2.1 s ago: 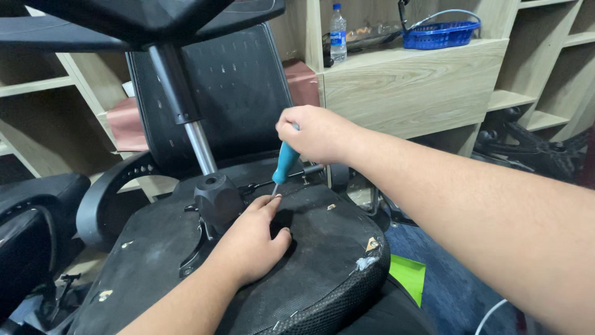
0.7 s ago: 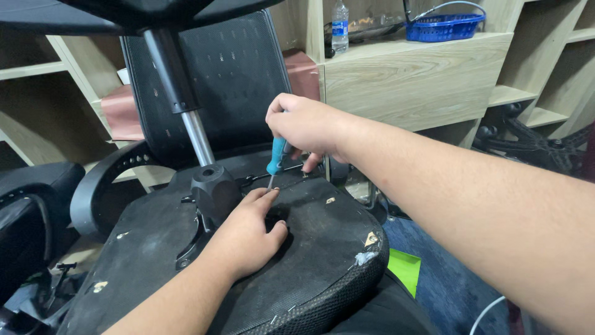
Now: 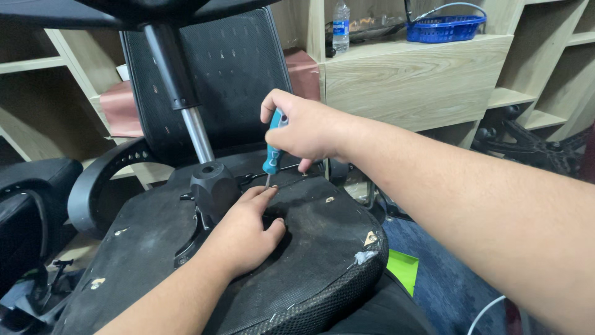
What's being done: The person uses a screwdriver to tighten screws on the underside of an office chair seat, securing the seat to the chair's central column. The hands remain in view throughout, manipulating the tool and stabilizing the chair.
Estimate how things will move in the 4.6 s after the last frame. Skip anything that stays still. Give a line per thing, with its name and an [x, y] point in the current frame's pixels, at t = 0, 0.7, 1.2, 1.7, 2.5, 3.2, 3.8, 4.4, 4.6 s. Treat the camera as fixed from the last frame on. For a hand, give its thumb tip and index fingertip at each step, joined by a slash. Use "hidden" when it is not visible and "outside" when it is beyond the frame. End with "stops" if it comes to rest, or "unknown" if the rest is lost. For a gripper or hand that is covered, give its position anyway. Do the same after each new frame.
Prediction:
right hand: [267, 137]/[263, 123] [258, 124]/[267, 125] [262, 125]/[267, 125] [259, 130]/[258, 118] [264, 143]/[255, 120] [251, 124]/[263, 122] [268, 135]/[260, 122] [252, 112]/[274, 128] [269, 135]/[267, 128]

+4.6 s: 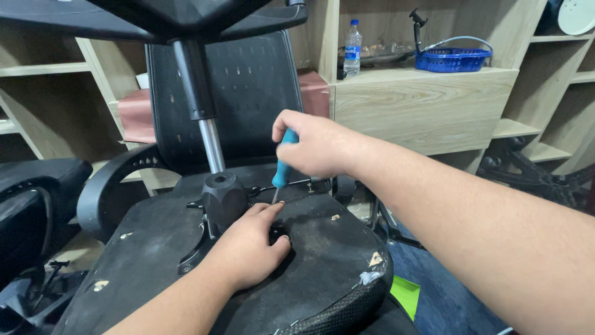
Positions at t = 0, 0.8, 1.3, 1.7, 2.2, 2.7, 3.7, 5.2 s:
left hand: [288, 241]/[279, 201] [285, 242]/[280, 202] [284, 242]/[282, 202] [285, 243]/[286, 214] [285, 245]/[288, 225] [286, 243]/[279, 202] stops
right hand: [284, 152]/[282, 145] [279, 146]/[280, 152] [267, 139]/[281, 146] [272, 148]/[282, 144] [286, 140]/[306, 154] [285, 135]/[303, 149] [293, 147]/[293, 138] [283, 145]/[285, 138]

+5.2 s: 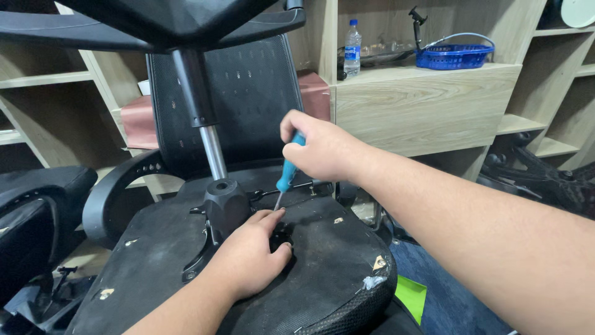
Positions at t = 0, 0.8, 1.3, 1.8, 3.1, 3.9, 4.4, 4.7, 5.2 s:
left hand: [287, 248]/[280, 208] [285, 249]/[285, 223] [288, 249]/[291, 230] [288, 248]/[284, 215] [288, 248]/[280, 204] [287, 248]/[278, 207] stops
right hand: [284, 150]/[286, 142] [290, 148]/[291, 149] [293, 150]/[295, 153] [287, 147]/[289, 147] [282, 149]/[282, 143] [283, 152]/[281, 143] [288, 149]/[281, 143] [284, 130]/[292, 150] [282, 140]/[295, 147]

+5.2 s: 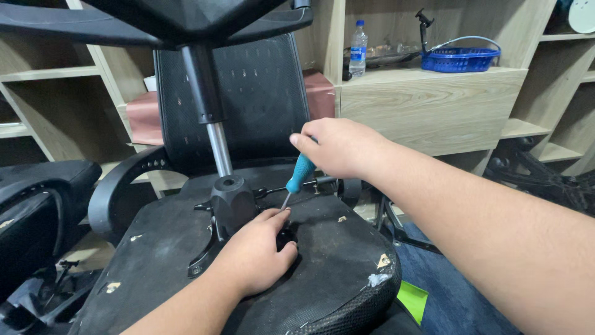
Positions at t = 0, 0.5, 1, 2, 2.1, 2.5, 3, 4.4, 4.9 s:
left hand: [294, 246]/[286, 210] [291, 247]/[288, 207] [292, 246]/[288, 208] [292, 245]/[285, 209] [292, 245]/[285, 209] [291, 245]/[284, 209] [291, 246]/[283, 210] [288, 253]/[290, 231] outside
right hand: [291, 139]/[304, 147] [299, 148]/[298, 152] [295, 152]/[291, 141] [293, 139]/[302, 149] [294, 139]/[302, 148] [290, 144]/[300, 142] [290, 149]/[290, 138] [287, 146]/[288, 139] [276, 150]/[285, 135]

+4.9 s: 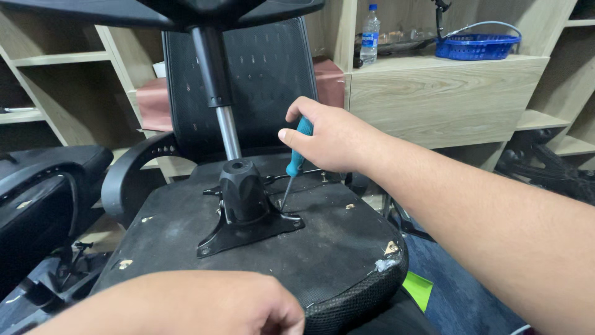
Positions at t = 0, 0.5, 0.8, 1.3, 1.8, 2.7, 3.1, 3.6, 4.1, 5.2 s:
right hand: [281, 135]/[290, 120] [282, 137]/[290, 120] [284, 138]/[293, 121] [285, 139]/[293, 120] [285, 139]/[295, 119] [287, 129]/[297, 130] [293, 134]/[298, 129] [294, 134]/[298, 133] [300, 134]/[306, 132] [288, 128]/[298, 132]

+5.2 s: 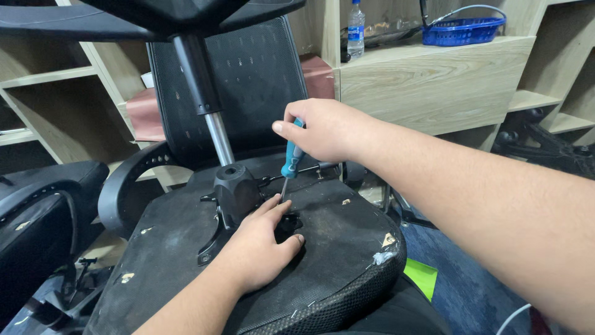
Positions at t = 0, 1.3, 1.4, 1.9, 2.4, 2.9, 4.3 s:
teal-handled screwdriver: [292, 162] [288, 164] [289, 164] [289, 165] [279, 162] [284, 165] [282, 166]
left hand: [299, 240]/[285, 201] [299, 242]/[290, 204] [298, 242]/[291, 205] [298, 242]/[293, 208] [298, 241]/[295, 207] [299, 241]/[296, 209] [299, 243]/[298, 218]
right hand: [277, 130]/[289, 134] [270, 128]/[285, 134] [276, 133]/[284, 130] [283, 135]/[280, 135] [278, 147]/[274, 128] [287, 150]/[278, 139] [270, 145]/[272, 133]

